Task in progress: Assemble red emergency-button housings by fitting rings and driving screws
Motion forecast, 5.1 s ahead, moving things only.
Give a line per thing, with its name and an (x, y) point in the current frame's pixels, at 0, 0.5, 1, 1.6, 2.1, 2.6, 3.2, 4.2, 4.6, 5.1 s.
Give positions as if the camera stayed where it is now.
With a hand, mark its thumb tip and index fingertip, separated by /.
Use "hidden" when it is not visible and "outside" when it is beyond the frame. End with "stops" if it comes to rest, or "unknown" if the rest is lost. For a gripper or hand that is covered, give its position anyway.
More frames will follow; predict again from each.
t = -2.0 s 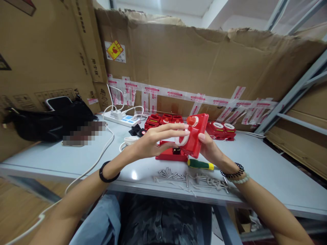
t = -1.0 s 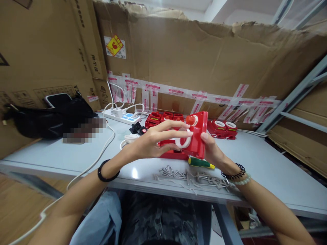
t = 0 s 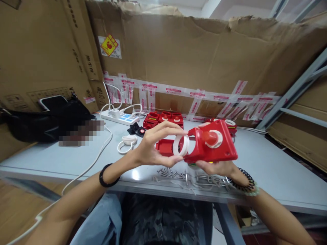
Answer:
red housing cover with button: (211, 143) (207, 150) (208, 151) (201, 142) (195, 141) (193, 140) stops
left hand: (183, 160)/(188, 134) (186, 164)/(189, 136) (186, 164)/(189, 135) (179, 155)/(194, 152) (182, 154)/(188, 135) (182, 154)/(189, 138) (181, 151)/(185, 133) (185, 158)/(188, 130) (183, 156)/(189, 132) (180, 144)/(182, 132)
right hand: (192, 160)/(196, 133) (188, 167)/(196, 132) (188, 167)/(197, 132) (199, 148)/(189, 133) (197, 138)/(185, 131) (196, 134)/(181, 134) (194, 135)/(182, 131) (194, 133)/(180, 130) (196, 131)/(181, 129) (192, 137)/(184, 127)

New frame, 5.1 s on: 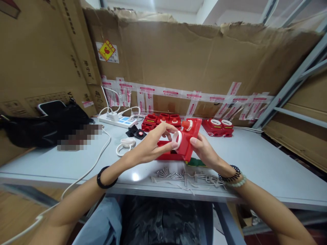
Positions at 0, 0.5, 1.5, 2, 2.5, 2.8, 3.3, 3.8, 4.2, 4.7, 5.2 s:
red housing cover with button: (188, 139) (184, 140) (191, 145) (192, 139) (192, 141) (189, 143) (198, 124) (195, 133) (194, 139) (191, 141) (191, 141)
white plastic ring: (177, 140) (176, 142) (182, 148) (182, 142) (181, 145) (180, 146) (191, 122) (190, 135) (193, 137) stops
black square plate with pink center: (140, 134) (140, 134) (140, 134) (140, 134) (140, 134) (140, 134) (140, 134) (141, 135) (140, 132) (171, 139) (177, 142)
left hand: (177, 145)/(179, 133) (179, 147)/(178, 136) (180, 157)/(188, 146) (182, 154)/(191, 135) (184, 156)/(187, 136) (183, 155)/(190, 136) (141, 129)/(141, 127) (144, 135)/(141, 134) (144, 130)/(143, 131) (171, 138)/(172, 137) (177, 143)/(179, 141)
right hand: (189, 137)/(181, 128) (191, 140)/(181, 129) (189, 130)/(178, 151) (196, 127)/(180, 141) (193, 129)/(179, 146) (191, 129)/(176, 147) (196, 125)/(200, 118) (196, 132)/(197, 127) (196, 133)/(197, 134) (193, 135)/(191, 131) (182, 157)/(179, 136)

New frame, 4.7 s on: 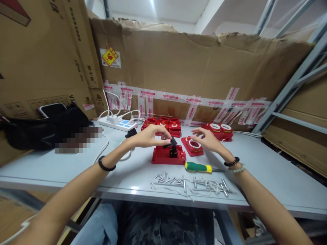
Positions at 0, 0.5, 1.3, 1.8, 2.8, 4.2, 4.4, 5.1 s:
black square plate with pink center: (171, 143) (177, 146) stops
left hand: (171, 142)/(172, 140) (176, 147)/(179, 145) (176, 144)/(180, 140) (144, 127)/(145, 127) (125, 137)/(122, 133) (176, 151)/(181, 142) stops
right hand: (192, 139)/(191, 135) (182, 161)/(179, 140) (193, 137)/(191, 133) (231, 131)/(228, 129) (193, 171)/(190, 165) (180, 156)/(177, 144) stops

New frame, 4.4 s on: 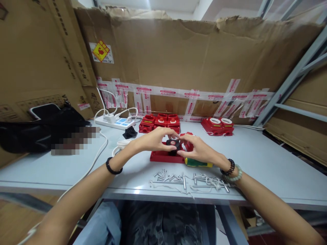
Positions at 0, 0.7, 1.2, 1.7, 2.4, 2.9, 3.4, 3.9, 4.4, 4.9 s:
red housing cover with button: (188, 144) (188, 144) (188, 144) (188, 144) (194, 135) (168, 141) (167, 144) (168, 145) stops
white plastic ring: hidden hidden hidden hidden (199, 131) (177, 135) (174, 139) (174, 142) stops
left hand: (174, 148)/(180, 139) (174, 148)/(179, 140) (174, 147)/(179, 140) (172, 145)/(176, 137) (162, 135)/(165, 130) (172, 153)/(179, 128) (169, 154)/(176, 134) (170, 156)/(174, 138) (170, 157)/(174, 138) (169, 159)/(171, 141)
right hand: (179, 154)/(175, 141) (178, 153)/(175, 141) (178, 153)/(175, 141) (179, 155)/(176, 138) (196, 136)/(198, 126) (180, 142)/(175, 135) (177, 151)/(172, 144) (178, 152)/(173, 146) stops

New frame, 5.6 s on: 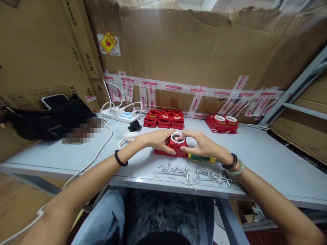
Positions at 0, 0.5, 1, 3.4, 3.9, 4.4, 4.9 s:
green and yellow screwdriver: (204, 159) (204, 158) (218, 128) (208, 122) (209, 122) (193, 115) (188, 114)
right hand: (181, 149)/(179, 142) (198, 164)/(194, 154) (213, 123)/(217, 121) (208, 113)/(213, 116) (211, 114)/(215, 117) (189, 107)/(194, 110) (186, 108)/(183, 103)

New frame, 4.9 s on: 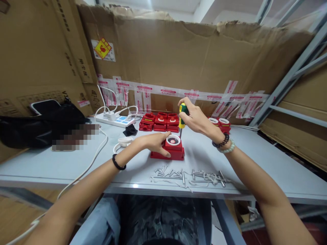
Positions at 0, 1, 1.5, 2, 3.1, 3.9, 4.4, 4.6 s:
right hand: (180, 112)/(177, 107) (179, 109)/(187, 112) (181, 106)/(179, 107) (181, 109)/(180, 108) (179, 111)/(181, 110) (182, 109)/(180, 109) (182, 109)/(186, 112) (180, 108)/(184, 111)

